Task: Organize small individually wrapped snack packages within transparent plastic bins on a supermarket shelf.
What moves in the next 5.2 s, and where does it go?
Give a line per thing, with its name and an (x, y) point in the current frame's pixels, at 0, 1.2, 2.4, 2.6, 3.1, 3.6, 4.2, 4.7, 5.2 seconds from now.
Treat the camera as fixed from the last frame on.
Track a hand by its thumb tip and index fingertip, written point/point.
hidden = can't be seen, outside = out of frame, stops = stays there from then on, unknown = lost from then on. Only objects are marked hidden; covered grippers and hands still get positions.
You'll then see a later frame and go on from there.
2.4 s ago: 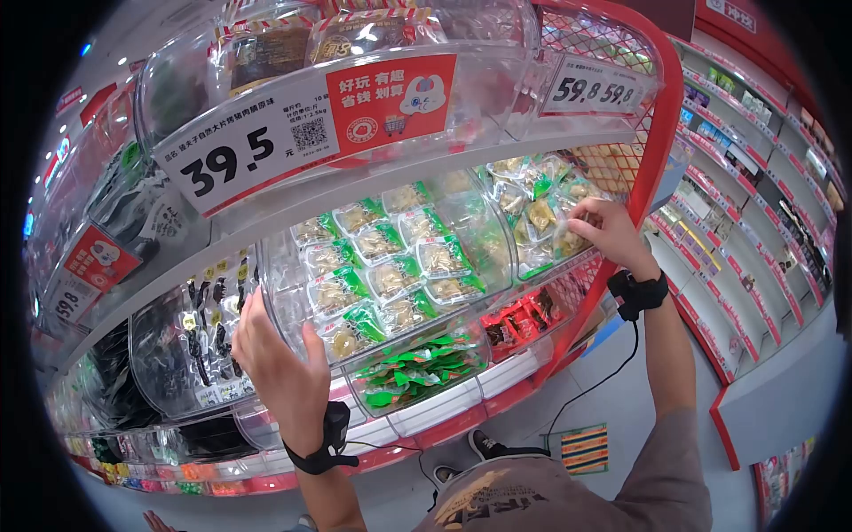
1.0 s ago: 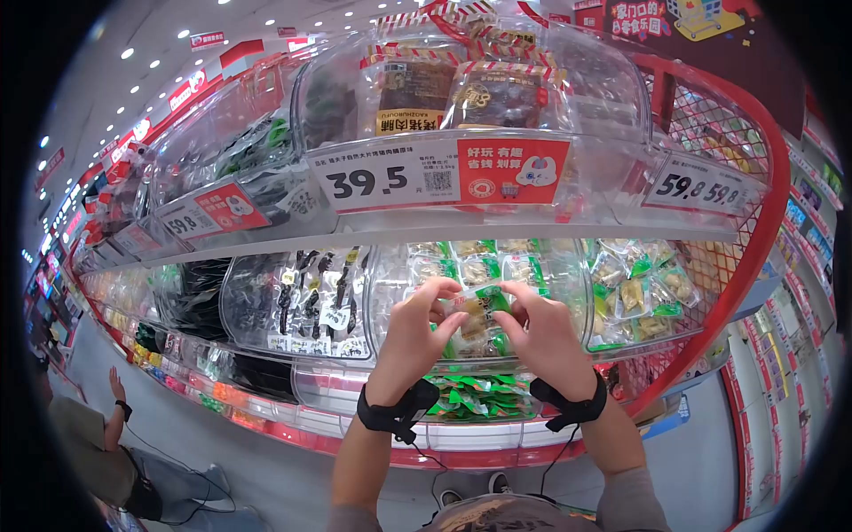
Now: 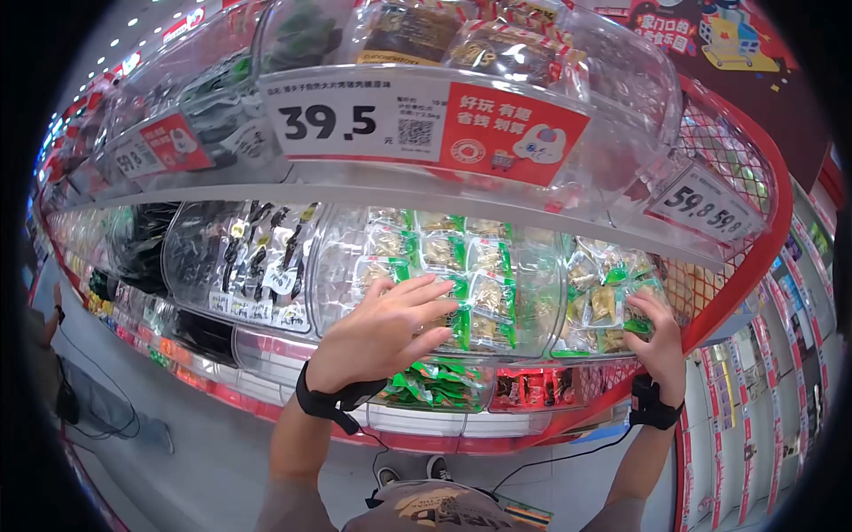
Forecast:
green and clear snack packet: (636, 314) (448, 331) (498, 320) stops
green and clear snack packet: hidden hidden hidden hidden hidden hidden (597, 259) (506, 340) (400, 300)
left hand: (442, 341)/(451, 305) (430, 351)/(415, 318) (477, 313)/(471, 296) (470, 309)/(471, 281) (350, 346)/(356, 339) (351, 357)/(355, 355) (309, 377)/(318, 368) (453, 360)/(453, 324) (365, 301)/(374, 290)
right hand: (629, 334)/(634, 300) (478, 400)/(462, 387) (634, 298)/(636, 288) (624, 307)/(626, 298) (546, 346)/(554, 307) (614, 277)/(624, 242) (597, 248)/(605, 240) (495, 361)/(492, 324) (408, 324)/(421, 298)

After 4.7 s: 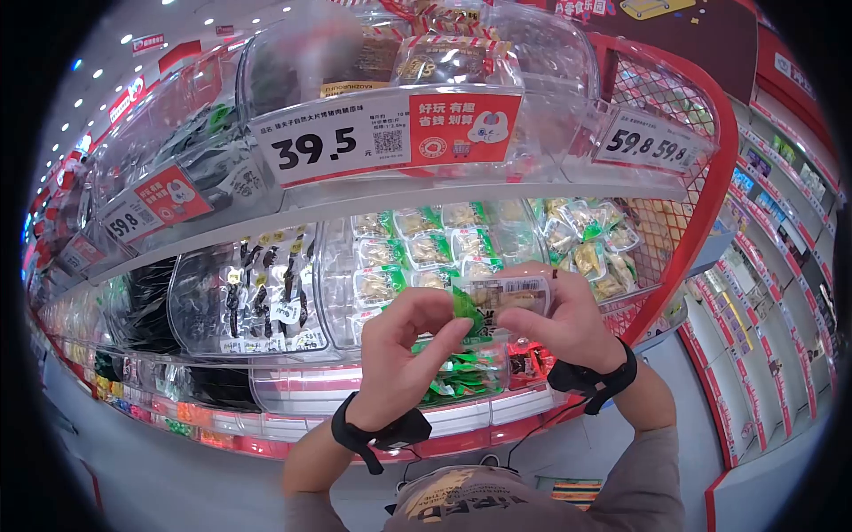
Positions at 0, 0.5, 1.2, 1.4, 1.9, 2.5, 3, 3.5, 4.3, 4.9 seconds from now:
green and clear snack packet: (503, 301) (404, 291) (381, 251) (380, 276) stops
green and clear snack packet: hidden hidden hidden hidden hidden hidden hidden (578, 219) (443, 260) (430, 248)
left hand: (462, 328)/(453, 298) (373, 296)/(379, 283) (306, 290)/(303, 276) (309, 292)/(306, 282) (312, 294)/(310, 286) (308, 295)/(306, 289) (309, 291)/(307, 288) (296, 293)/(294, 291) (304, 292)/(302, 290) (297, 287)/(297, 292)
right hand: (499, 317)/(487, 288) (415, 310)/(420, 285) (389, 242)/(397, 240) (399, 273)/(420, 269) (394, 278)/(400, 260) (393, 290)/(395, 245) (575, 233)/(575, 190) (581, 229)/(581, 188) (434, 256)/(436, 247) (415, 232)/(416, 227)

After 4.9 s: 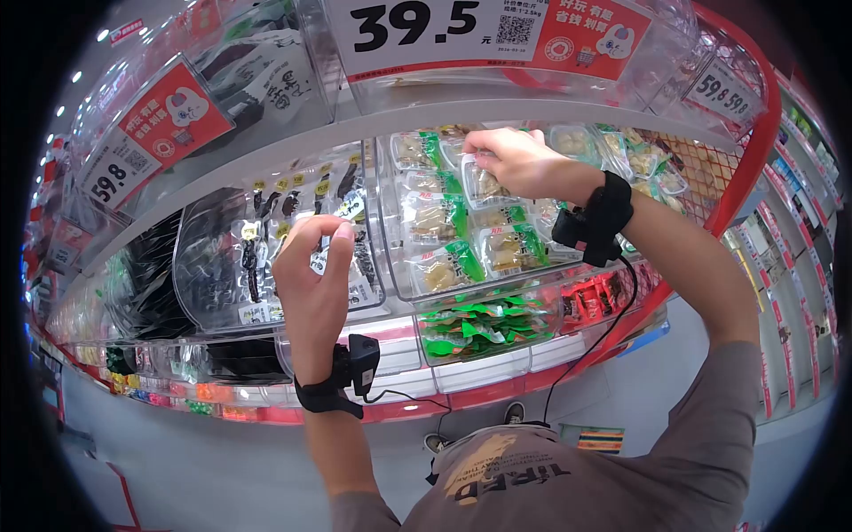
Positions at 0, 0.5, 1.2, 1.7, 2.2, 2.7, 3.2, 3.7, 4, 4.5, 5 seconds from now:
green and clear snack packet: (489, 180) (491, 203) stops
green and clear snack packet: hidden hidden hidden (638, 168) (570, 196) (483, 173) (426, 162) (425, 180) stops
green and clear snack packet: hidden hidden hidden hidden hidden hidden hidden hidden hidden (614, 150) (660, 188)
left hand: (345, 228)/(343, 235) (375, 271)/(378, 253) (505, 233)/(462, 201) (504, 235)/(457, 200) (511, 240)/(463, 211) (495, 237)/(460, 211) (491, 241)/(461, 219) (489, 242)/(460, 213) (480, 242)/(457, 206) (478, 239)/(456, 197) (481, 247)/(464, 210)
right hand: (474, 161)/(471, 156) (503, 201)/(479, 173) (638, 182)/(626, 154) (640, 171)/(650, 160) (591, 196)/(596, 176) (457, 161)/(439, 151) (428, 156)/(433, 135) (444, 162)/(444, 155) (632, 207)/(617, 206) (614, 168)/(604, 120) (665, 203)/(674, 176)

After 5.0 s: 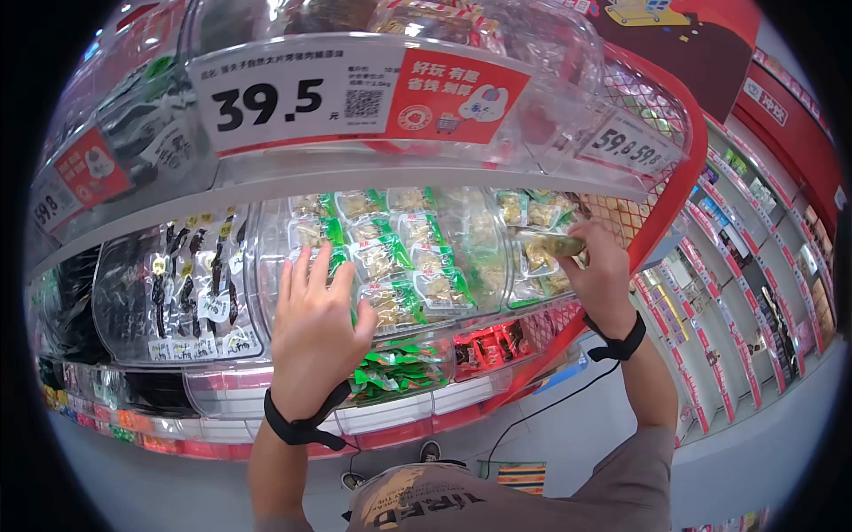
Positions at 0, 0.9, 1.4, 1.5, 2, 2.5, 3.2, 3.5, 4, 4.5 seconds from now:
green and clear snack packet: (549, 245) (356, 272) (346, 202) (337, 197) (314, 200) stops
green and clear snack packet: hidden hidden hidden hidden hidden hidden hidden (572, 259) (573, 249) (490, 273)
left hand: (355, 305)/(342, 267) (328, 296)/(329, 229) (365, 290)/(334, 248) (372, 291)/(337, 256) (368, 291)/(332, 258) (370, 295)/(336, 255) (359, 295)/(339, 253) (359, 295)/(340, 257) (360, 297)/(342, 259) (440, 314)/(422, 287)
right hand: (557, 258)/(567, 232) (394, 264)/(373, 221) (361, 194)/(364, 190) (354, 187)/(364, 180) (319, 198)/(332, 186) (306, 215)/(314, 176) (536, 267)/(532, 245) (568, 273)/(581, 250) (588, 258)/(584, 236) (515, 289)/(525, 279)

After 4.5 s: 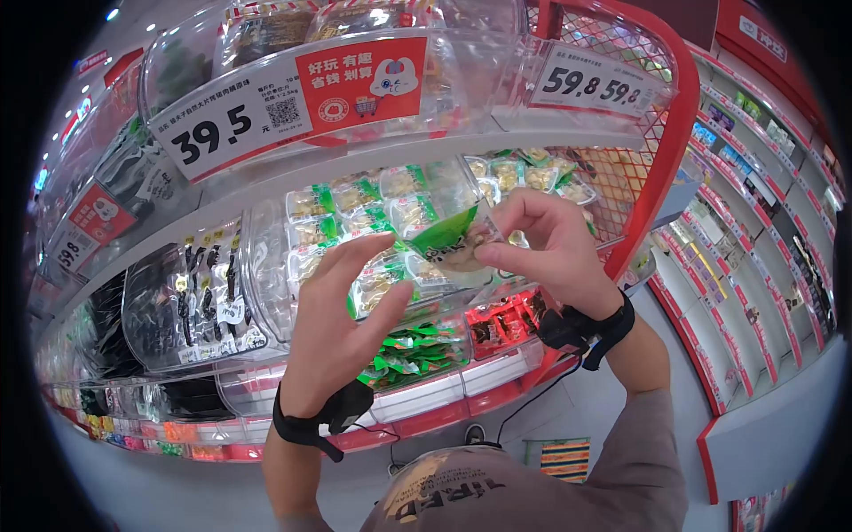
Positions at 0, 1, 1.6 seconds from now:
green and clear snack packet: (453, 241) (430, 222) hidden
green and clear snack packet: (533, 217) (539, 216) (552, 210)
left hand: (405, 288)/(389, 264) (424, 221)/(412, 204) (492, 227)/(492, 221)
right hand: (481, 254)/(494, 243) (555, 224)/(556, 199) (573, 227)/(574, 217)

